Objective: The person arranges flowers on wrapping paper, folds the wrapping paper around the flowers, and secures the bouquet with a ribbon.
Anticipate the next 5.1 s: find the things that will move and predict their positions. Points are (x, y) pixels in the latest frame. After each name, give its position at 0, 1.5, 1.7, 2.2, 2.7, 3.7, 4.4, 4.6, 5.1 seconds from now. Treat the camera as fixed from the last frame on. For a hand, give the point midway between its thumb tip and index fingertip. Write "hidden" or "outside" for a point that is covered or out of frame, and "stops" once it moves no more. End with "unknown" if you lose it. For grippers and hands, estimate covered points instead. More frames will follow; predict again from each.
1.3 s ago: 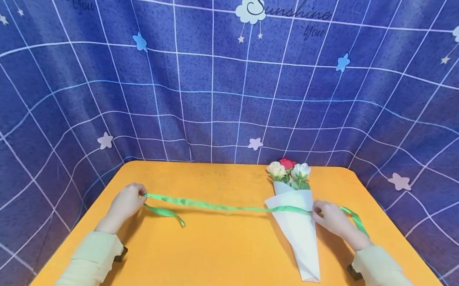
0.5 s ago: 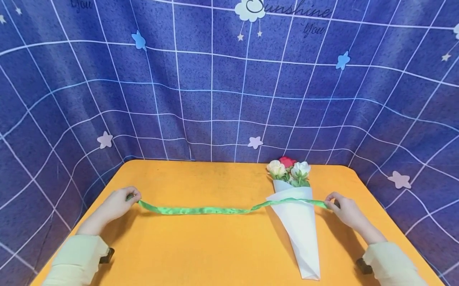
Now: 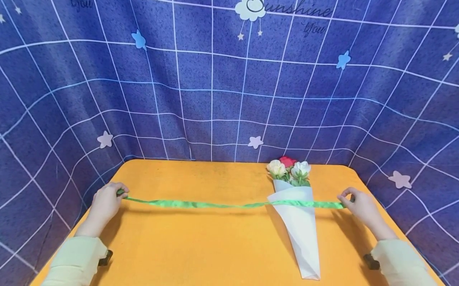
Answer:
left hand: (122, 193) (174, 204) (171, 202) (152, 202) (146, 205) (235, 223) (290, 263) (296, 268) (293, 268)
right hand: (335, 196) (310, 208) (312, 207) (323, 208) (338, 210) (292, 215) (285, 217) (284, 217) (293, 200)

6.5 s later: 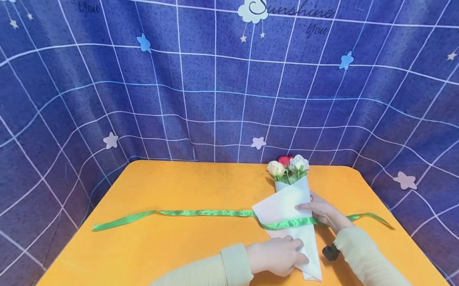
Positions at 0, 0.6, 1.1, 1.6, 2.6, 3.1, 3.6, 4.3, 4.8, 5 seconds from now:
green satin ribbon: (245, 214) (245, 214) (245, 216) (244, 218) (242, 216) (233, 218) stops
rose bouquet wrapped in white paper: (294, 214) (296, 207) (300, 192) (307, 161) (302, 150) (295, 153) (288, 158) (286, 159) (294, 148) (304, 143)
left hand: (296, 266) (292, 250) (290, 235) (290, 238) (289, 223) (285, 202) (277, 186) (268, 171) (266, 194) (264, 203)
right hand: (292, 200) (295, 193) (299, 180) (309, 160) (303, 154) (292, 157) (282, 161) (279, 162) (288, 156) (294, 152)

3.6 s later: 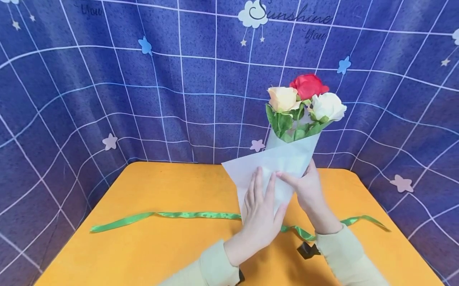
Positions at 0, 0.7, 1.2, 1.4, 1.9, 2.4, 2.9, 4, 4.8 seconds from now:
rose bouquet wrapped in white paper: (287, 160) (285, 161) (293, 150) (303, 145) (309, 148) (309, 151) (304, 153) (292, 156) (292, 155)
left hand: (276, 188) (268, 172) (265, 195) (264, 204) (256, 203) (261, 212) (252, 202) (270, 160) (273, 182)
right hand: (281, 163) (278, 164) (287, 158) (293, 154) (301, 152) (302, 152) (298, 153) (284, 159) (283, 160)

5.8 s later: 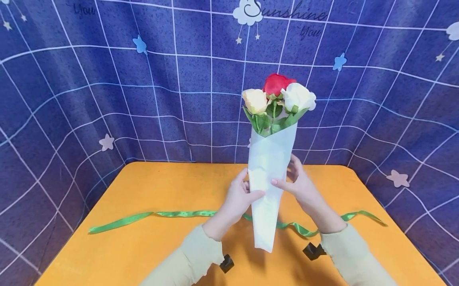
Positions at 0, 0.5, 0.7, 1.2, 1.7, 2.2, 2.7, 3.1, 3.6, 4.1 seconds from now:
rose bouquet wrapped in white paper: (270, 160) (264, 170) (262, 175) (253, 190) (246, 201) (243, 210) stops
left hand: (257, 179) (254, 182) (250, 182) (237, 189) (230, 197) (228, 206) (231, 209) (234, 214) (239, 224) (235, 216)
right hand: (273, 167) (267, 179) (265, 183) (257, 194) (248, 202) (245, 209) (246, 206) (240, 208) (238, 214) (238, 210)

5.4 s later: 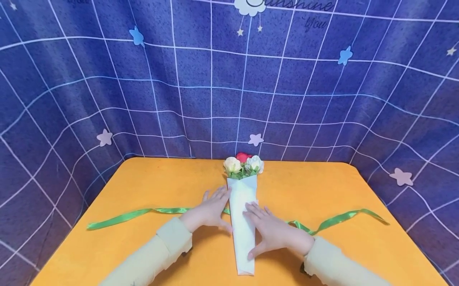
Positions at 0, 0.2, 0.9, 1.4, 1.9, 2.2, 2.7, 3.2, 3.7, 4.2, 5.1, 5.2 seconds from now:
green satin ribbon: (227, 211) (227, 211) (228, 211) (228, 212) (228, 212) (229, 213) (229, 213) (229, 212) (232, 203) (233, 203) (244, 193) (244, 193)
left hand: (227, 208) (215, 206) (188, 214) (181, 216) (184, 208) (186, 204) (199, 198) (215, 188) (227, 180) (234, 178) (243, 184) (243, 184)
right hand: (241, 232) (252, 221) (289, 225) (297, 224) (304, 225) (304, 226) (290, 201) (273, 185) (260, 178) (254, 177) (253, 180) (252, 181)

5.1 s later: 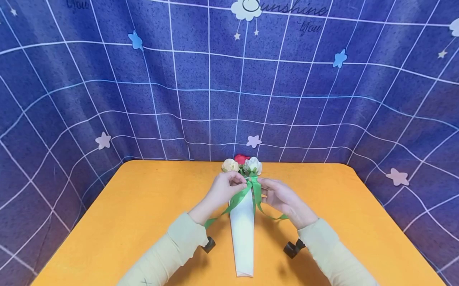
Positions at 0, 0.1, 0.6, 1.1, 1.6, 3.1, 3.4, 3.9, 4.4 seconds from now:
green satin ribbon: (242, 194) (242, 194) (245, 194) (247, 189) (245, 192) (244, 197) (244, 198) (240, 198) (242, 203)
left hand: (241, 185) (241, 185) (238, 183) (238, 186) (236, 189) (219, 188) (213, 189) (203, 190) (193, 199)
right hand: (250, 181) (249, 182) (248, 181) (245, 184) (244, 188) (261, 197) (265, 201) (275, 200) (287, 201)

